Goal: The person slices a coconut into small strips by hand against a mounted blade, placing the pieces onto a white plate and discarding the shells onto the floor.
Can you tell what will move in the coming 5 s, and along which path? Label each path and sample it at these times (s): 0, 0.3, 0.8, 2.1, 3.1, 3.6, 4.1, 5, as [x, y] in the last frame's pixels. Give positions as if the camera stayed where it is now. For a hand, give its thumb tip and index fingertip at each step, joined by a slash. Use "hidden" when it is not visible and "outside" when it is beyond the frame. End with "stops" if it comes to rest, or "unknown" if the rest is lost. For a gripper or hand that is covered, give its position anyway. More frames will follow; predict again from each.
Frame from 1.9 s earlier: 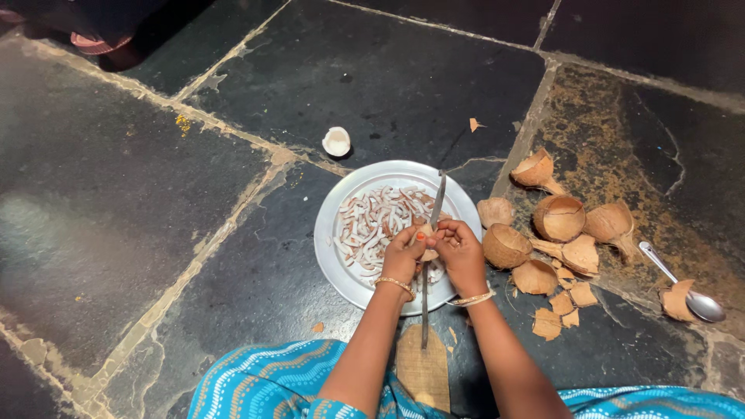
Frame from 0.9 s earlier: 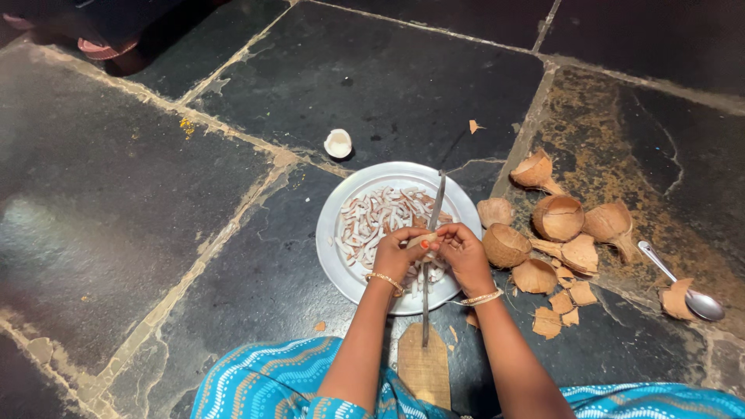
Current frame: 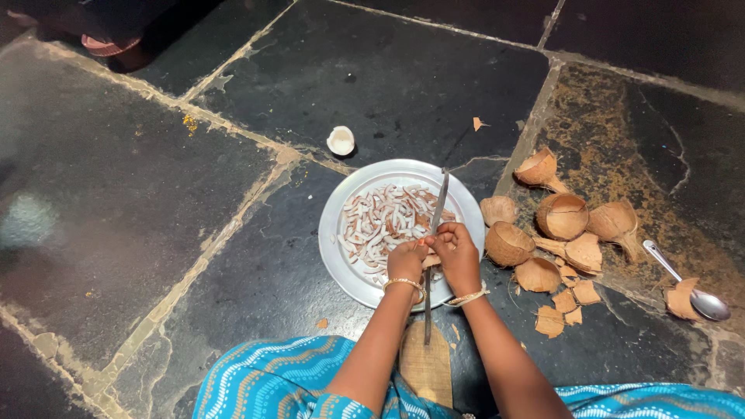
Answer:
brown-skinned coconut flesh piece: [431, 253] [430, 251] [430, 246] [432, 236] [472, 239] [439, 240] [430, 228] [428, 246]
left hand: [426, 244]/[429, 245] [425, 243]/[427, 243] [426, 236]/[424, 237] [432, 250]/[426, 234] [410, 261]/[420, 246] [427, 242]/[420, 223] [431, 229]/[430, 222] [426, 245]/[427, 240]
right hand: [430, 240]/[438, 234] [436, 250]/[439, 233] [431, 244]/[440, 230] [442, 242]/[446, 225] [467, 245]/[463, 231] [440, 250]/[442, 234] [439, 233]/[441, 223] [431, 240]/[440, 234]

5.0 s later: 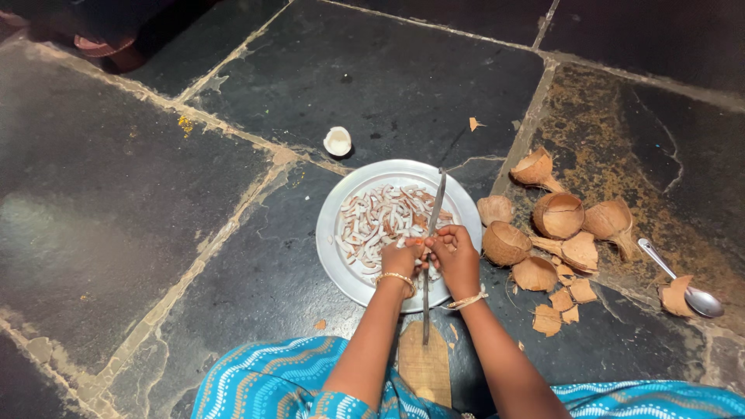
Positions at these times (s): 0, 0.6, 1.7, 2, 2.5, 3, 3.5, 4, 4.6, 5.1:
brown-skinned coconut flesh piece: [426, 248] [427, 235] [425, 249] [424, 255] [433, 232] [430, 227] [428, 228] [433, 242] [432, 232] [433, 230]
left hand: [424, 246]/[426, 242] [426, 241]/[426, 234] [426, 244]/[427, 241] [425, 256]/[428, 251] [429, 235]/[426, 225] [431, 228]/[431, 220] [431, 237]/[433, 227] [423, 238]/[422, 237] [428, 234]/[430, 228] [429, 227]/[430, 222]
right hand: [429, 241]/[438, 235] [435, 239]/[436, 232] [428, 244]/[435, 244] [427, 250]/[434, 251] [444, 234]/[442, 221] [435, 236]/[439, 224] [436, 234]/[438, 228] [434, 238]/[435, 239] [437, 245]/[439, 227] [438, 235]/[439, 221]

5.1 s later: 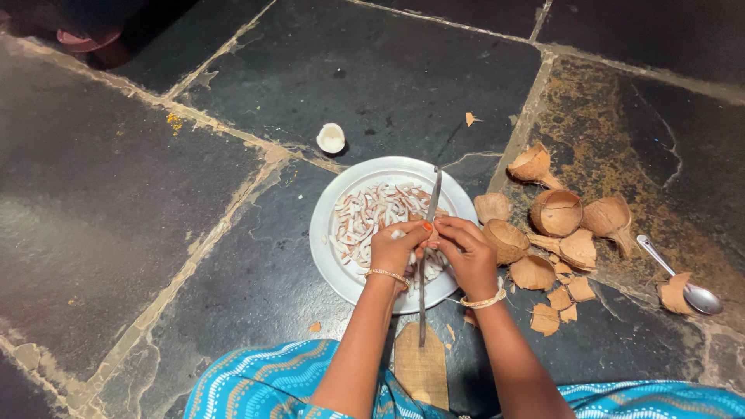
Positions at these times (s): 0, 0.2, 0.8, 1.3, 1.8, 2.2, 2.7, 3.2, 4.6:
left hand: [427, 230]/[428, 225] [425, 226]/[429, 224] [413, 241]/[410, 240] [424, 238]/[426, 231] [425, 227]/[423, 226] [419, 236]/[417, 238] [423, 235]/[424, 227] [426, 236]/[426, 230] [422, 230]/[422, 227]
right hand: [436, 239]/[438, 224] [437, 237]/[437, 225] [431, 250]/[435, 241] [434, 249]/[433, 229] [439, 239]/[437, 228] [435, 246]/[436, 239] [438, 245]/[438, 225] stops

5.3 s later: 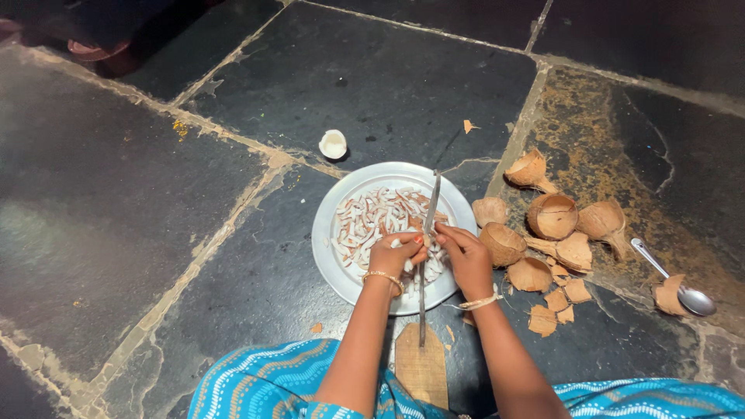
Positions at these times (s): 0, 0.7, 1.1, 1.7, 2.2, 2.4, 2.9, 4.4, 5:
brown-skinned coconut flesh piece: [431, 239] [429, 230] [432, 242] [447, 238] [414, 249] [421, 236] [425, 233] [429, 239] [427, 232]
left hand: [419, 241]/[421, 239] [427, 229]/[425, 226] [411, 246]/[413, 241] [401, 243]/[404, 225] [407, 240]/[401, 239] [408, 224]/[403, 233] [423, 240]/[420, 227] [420, 240]/[419, 236] [423, 227]/[423, 224]
right hand: [440, 238]/[440, 227] [436, 234]/[436, 227] [432, 237]/[432, 234] [449, 238]/[454, 225] [422, 264]/[418, 242] [429, 245]/[429, 232] [440, 240]/[440, 230] [441, 233]/[442, 220] [435, 234]/[437, 230]

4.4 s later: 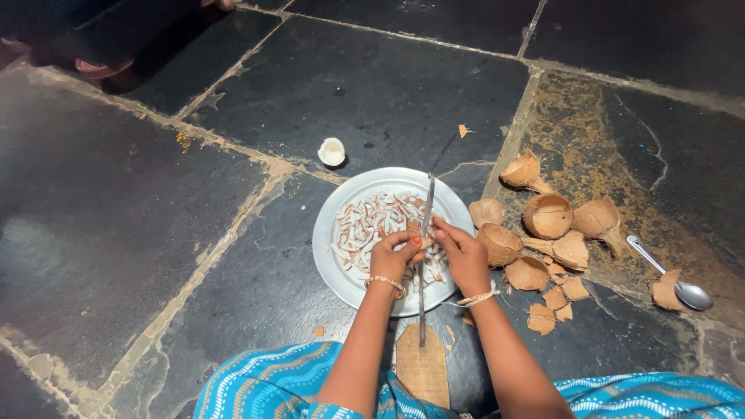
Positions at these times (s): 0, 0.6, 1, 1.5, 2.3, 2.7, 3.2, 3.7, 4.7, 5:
right hand: [438, 234]/[438, 221] [431, 235]/[433, 231] [423, 249]/[429, 258] [434, 243]/[432, 231] [431, 246]/[433, 245] [432, 243]/[434, 227] [424, 243]/[427, 245] [438, 244]/[438, 223] [429, 244]/[430, 246] [443, 241]/[440, 228]

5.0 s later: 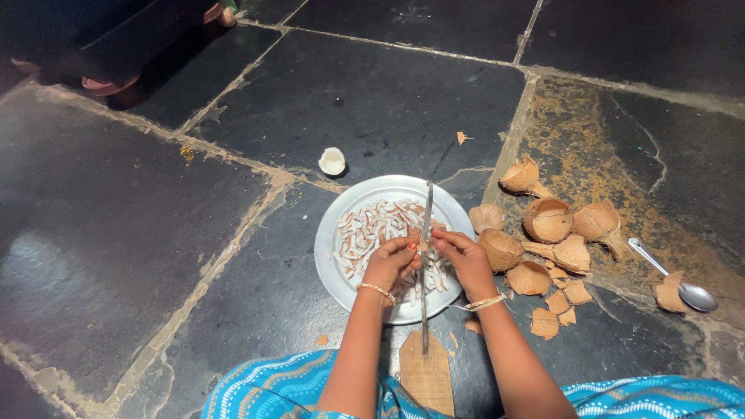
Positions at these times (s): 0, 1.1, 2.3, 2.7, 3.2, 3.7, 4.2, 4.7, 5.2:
right hand: [436, 245]/[434, 232] [423, 244]/[427, 244] [426, 244]/[427, 247] [430, 243]/[427, 249] [426, 244]/[429, 231] [423, 250]/[426, 256] [429, 247]/[430, 232] [424, 240]/[430, 248] [433, 273]/[435, 278]

